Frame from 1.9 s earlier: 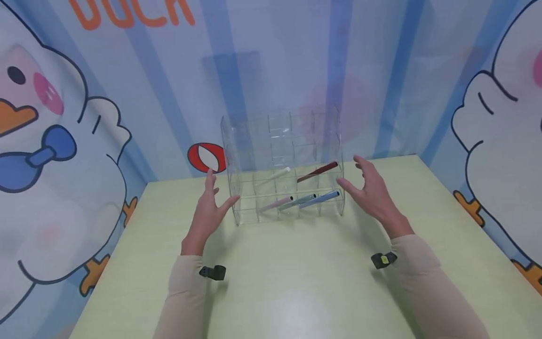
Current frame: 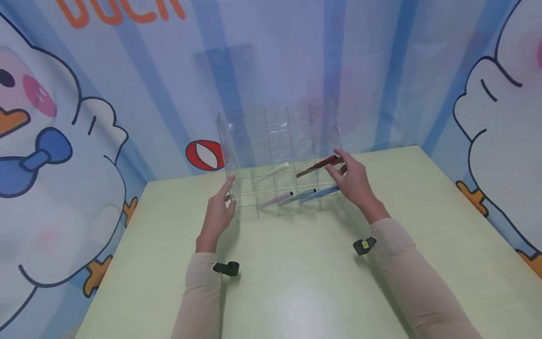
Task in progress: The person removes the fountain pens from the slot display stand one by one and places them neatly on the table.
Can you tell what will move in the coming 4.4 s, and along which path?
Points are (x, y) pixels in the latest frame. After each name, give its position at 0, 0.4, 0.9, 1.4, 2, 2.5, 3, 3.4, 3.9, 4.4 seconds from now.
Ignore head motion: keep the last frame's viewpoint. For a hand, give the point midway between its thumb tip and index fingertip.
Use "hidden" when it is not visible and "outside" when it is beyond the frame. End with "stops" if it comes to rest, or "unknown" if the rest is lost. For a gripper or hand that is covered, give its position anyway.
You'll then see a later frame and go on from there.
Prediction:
dark red fountain pen: (317, 167) (316, 167) (316, 167) (318, 165) (329, 158) (335, 157) (329, 161) (309, 184) (304, 199) (300, 211)
right hand: (324, 159) (323, 160) (323, 160) (325, 158) (339, 154) (348, 153) (343, 153) (322, 169) (310, 176) (298, 184)

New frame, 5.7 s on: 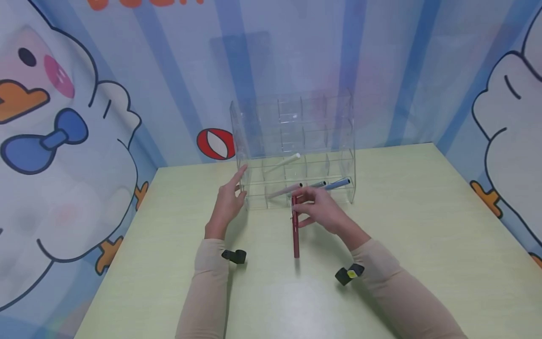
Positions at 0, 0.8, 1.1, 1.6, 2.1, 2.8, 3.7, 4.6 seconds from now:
dark red fountain pen: (296, 227) (294, 236) (293, 240) (291, 243) (293, 246) stops
right hand: (291, 199) (289, 209) (287, 213) (286, 217) (288, 221) (289, 223) (291, 196) (298, 163)

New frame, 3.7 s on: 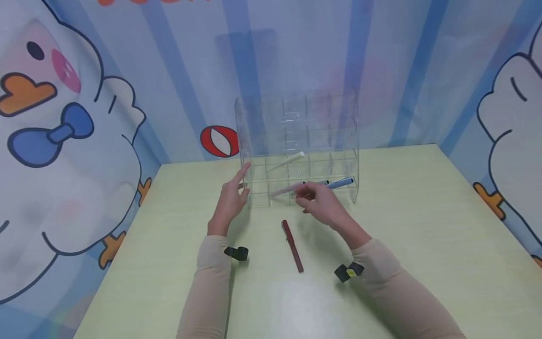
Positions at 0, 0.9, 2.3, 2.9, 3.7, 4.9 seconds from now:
white fountain pen: (285, 162) (285, 162) (285, 162) (286, 162) (288, 160) (305, 150)
right hand: (294, 194) (301, 162) (290, 154) (289, 155) (291, 154) (309, 144)

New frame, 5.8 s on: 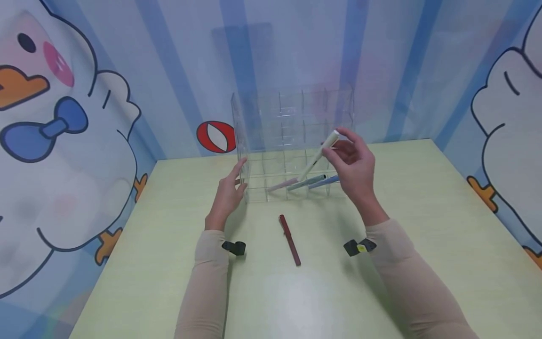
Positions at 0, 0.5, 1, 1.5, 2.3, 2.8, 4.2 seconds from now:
white fountain pen: (318, 157) (326, 161) (327, 167) (327, 173) (319, 195) (320, 206) (306, 230)
right hand: (325, 144) (331, 144) (331, 149) (328, 152) (313, 170) (311, 182) (301, 206)

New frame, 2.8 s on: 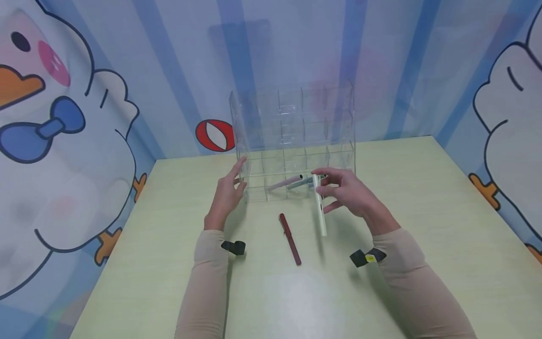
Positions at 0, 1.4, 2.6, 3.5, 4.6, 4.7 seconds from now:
white fountain pen: (320, 205) (306, 230) (298, 237) stops
right hand: (311, 181) (301, 205) (294, 213) stops

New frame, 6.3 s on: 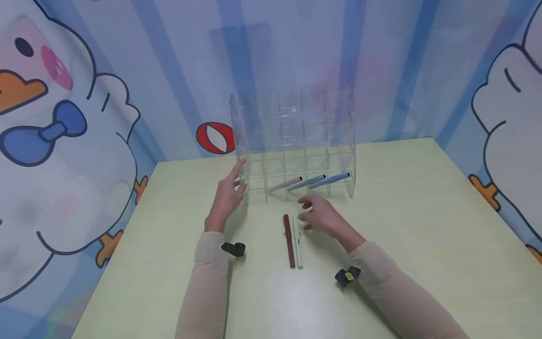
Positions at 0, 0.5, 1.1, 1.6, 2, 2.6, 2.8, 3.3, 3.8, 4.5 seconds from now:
right hand: (296, 206) (297, 197) (308, 181) (315, 169) (318, 168) (324, 169) (324, 170) (326, 172) (326, 174) (329, 169)

